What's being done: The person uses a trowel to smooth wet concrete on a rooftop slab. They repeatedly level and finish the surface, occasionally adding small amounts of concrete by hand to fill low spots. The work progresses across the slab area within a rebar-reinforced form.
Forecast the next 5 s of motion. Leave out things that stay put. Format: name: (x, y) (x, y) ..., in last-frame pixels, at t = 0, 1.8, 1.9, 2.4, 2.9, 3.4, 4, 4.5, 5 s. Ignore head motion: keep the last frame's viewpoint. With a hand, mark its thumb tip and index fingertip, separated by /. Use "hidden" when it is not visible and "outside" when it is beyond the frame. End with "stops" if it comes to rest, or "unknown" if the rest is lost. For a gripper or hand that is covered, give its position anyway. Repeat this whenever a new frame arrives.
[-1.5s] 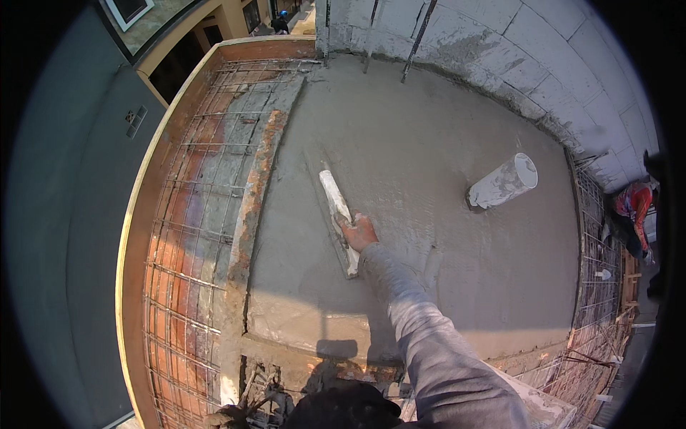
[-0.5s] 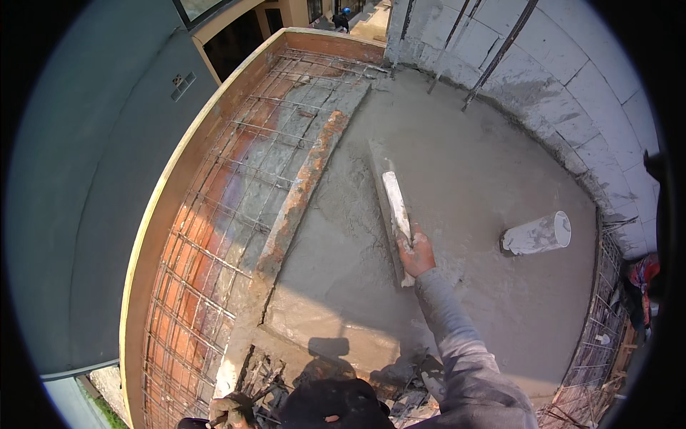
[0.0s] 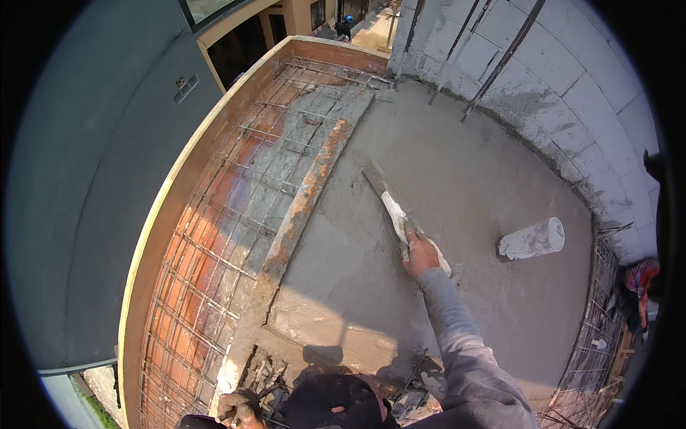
long concrete trowel with white handle: (405, 222) (347, 224) (345, 236) (380, 209) (349, 287) (349, 287) (349, 284) (413, 195) (413, 188)
small cement-covered stone: hidden hidden (363, 182) (365, 185) (368, 188) (368, 179) (271, 225) (203, 261) (203, 261)
left hand: (244, 406)/(240, 401) (241, 403)/(238, 401) (242, 401)/(238, 400) (241, 400)/(237, 397) (230, 402)/(230, 403) (250, 403)/(244, 399) (239, 389)/(239, 392) (231, 377)/(230, 376) (229, 369)/(227, 365)
right hand: (404, 254)/(410, 225) (350, 226)/(363, 216) (342, 247)/(356, 232) (380, 215)/(396, 210) (366, 200)/(376, 187) (352, 183)/(368, 175) (356, 302)/(361, 275) (413, 202)/(421, 179) (409, 188)/(424, 179)

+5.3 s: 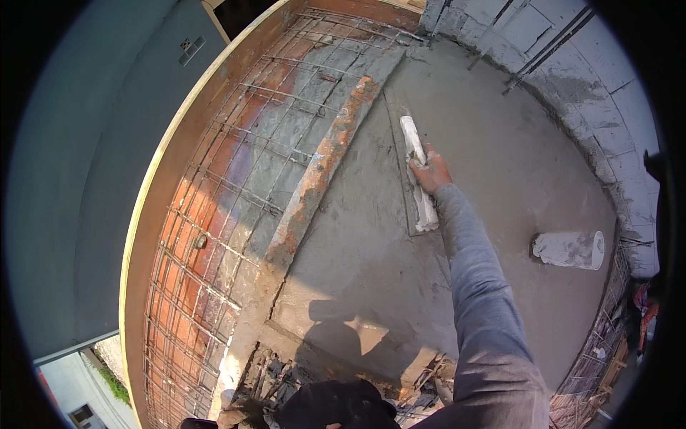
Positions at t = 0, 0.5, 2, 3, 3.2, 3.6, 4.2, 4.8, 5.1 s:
long concrete trowel with white handle: (415, 163) (379, 303) (363, 342) (431, 260) (498, 240) (363, 256) (433, 304) (405, 279) (428, 263)
left hand: (234, 400)/(229, 388) (244, 414)/(233, 400) (252, 410)/(249, 409) (233, 410)/(221, 392) (237, 405)/(229, 397) (220, 382)/(216, 377) (223, 369)/(219, 364) (224, 375)/(220, 371) (232, 384)/(228, 380)
right hand: (414, 162)/(432, 143) (395, 316)/(385, 286) (389, 356)/(364, 331) (440, 284)/(440, 258) (493, 238)/(507, 229) (365, 278)/(383, 252) (419, 308)/(444, 300) (387, 290)/(412, 276) (413, 270)/(437, 255)

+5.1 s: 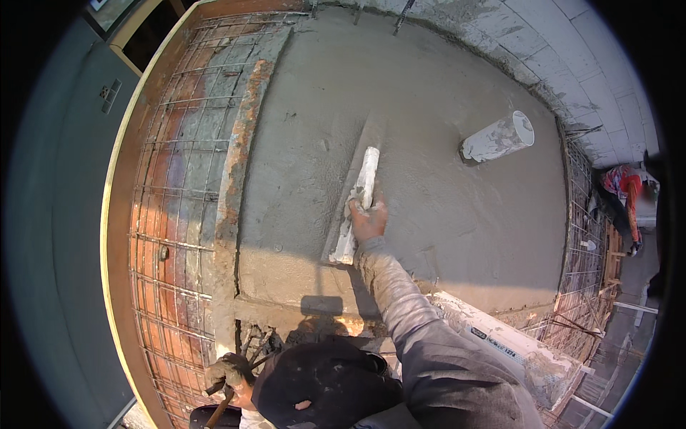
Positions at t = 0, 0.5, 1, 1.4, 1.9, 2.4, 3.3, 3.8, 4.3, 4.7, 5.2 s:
long concrete trowel with white handle: (359, 193) (324, 224) (400, 259) (446, 236) (374, 200) outside (478, 247) (460, 280) (471, 288) (493, 218) (498, 233)
left hand: (223, 366)/(221, 365) (242, 371)/(238, 369) (227, 384)/(206, 377) (222, 383)/(203, 379) (232, 363)/(219, 351) (238, 417)/(215, 393) (564, 375)/(558, 359) unknown
right hand: (348, 205)/(366, 185) (345, 237)/(330, 211) (431, 251)/(396, 249) (471, 230)/(455, 219) (406, 203)/(392, 185) outside (490, 268)/(489, 248) (477, 288)/(468, 273) (490, 299)/(480, 282) (499, 234)/(501, 220) (499, 240)/(498, 235)

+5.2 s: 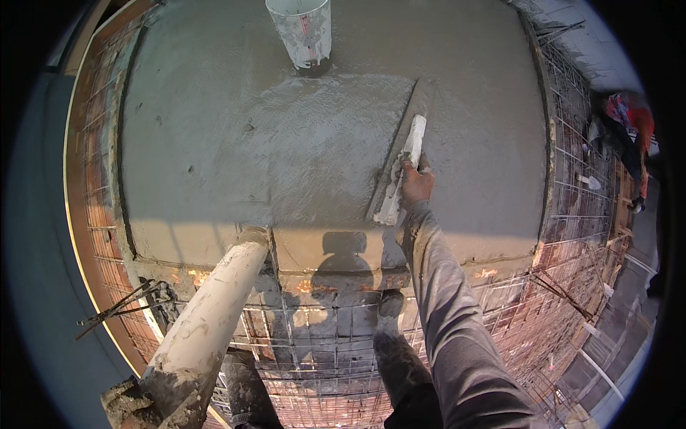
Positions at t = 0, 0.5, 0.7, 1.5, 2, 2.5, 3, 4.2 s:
long concrete trowel with white handle: (405, 156) (298, 132) (270, 180) (476, 215) (381, 196) (455, 256) (352, 246) (445, 241)
right hand: (404, 166)/(411, 159) (301, 148)/(310, 126) (283, 196)/(276, 169) (483, 209)/(486, 209) (397, 214)/(394, 190) (469, 267)/(457, 251) (370, 264)/(352, 244) (462, 252)/(448, 234)

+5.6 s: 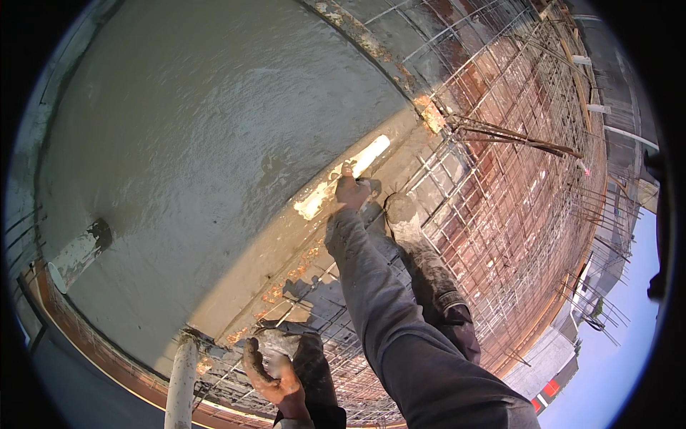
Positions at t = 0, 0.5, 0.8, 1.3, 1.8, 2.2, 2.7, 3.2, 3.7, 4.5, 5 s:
long concrete trowel with white handle: (352, 169) (378, 187) (375, 196) (361, 175) (370, 188) (352, 170) (336, 200) (351, 180) (341, 195) (344, 167) (337, 145)
left hand: (283, 359)/(249, 343) (299, 351)/(267, 335) (311, 339)/(279, 328) (310, 345)/(280, 329) (306, 344)/(278, 330) (307, 345)/(281, 331) (306, 347)/(279, 332) (300, 352)/(274, 335) (299, 351)/(275, 336) (301, 349)/(276, 336) (314, 348)/(294, 338)
right hand: (344, 171)/(353, 173) (371, 190)/(383, 184) (373, 197)/(387, 185) (365, 173)/(378, 167) (382, 184)/(379, 179) (346, 178)/(367, 161) (333, 206)/(340, 196) (342, 188)/(362, 183) (331, 196)/(355, 186) (333, 173)/(359, 156) (320, 150)/(345, 133)

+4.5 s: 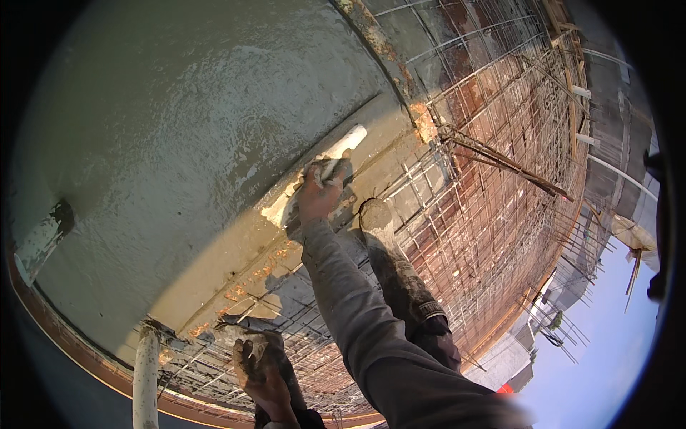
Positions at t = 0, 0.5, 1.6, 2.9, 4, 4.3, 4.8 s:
long concrete trowel with white handle: (324, 166) (320, 142) (371, 187) (465, 188) (422, 196) (396, 196) (362, 202)
left hand: (266, 359)/(240, 343) (279, 356)/(258, 343) (284, 356)/(263, 347) (290, 351)/(266, 339) (290, 356)/(272, 343) (287, 352)/(273, 342) (283, 352)/(275, 345)
right hand: (311, 172)/(341, 156) (300, 146)/(330, 129) (378, 182)/(388, 171) (482, 198)/(471, 164) (426, 190)/(421, 181) (407, 181)/(408, 185) (372, 190)/(385, 175)

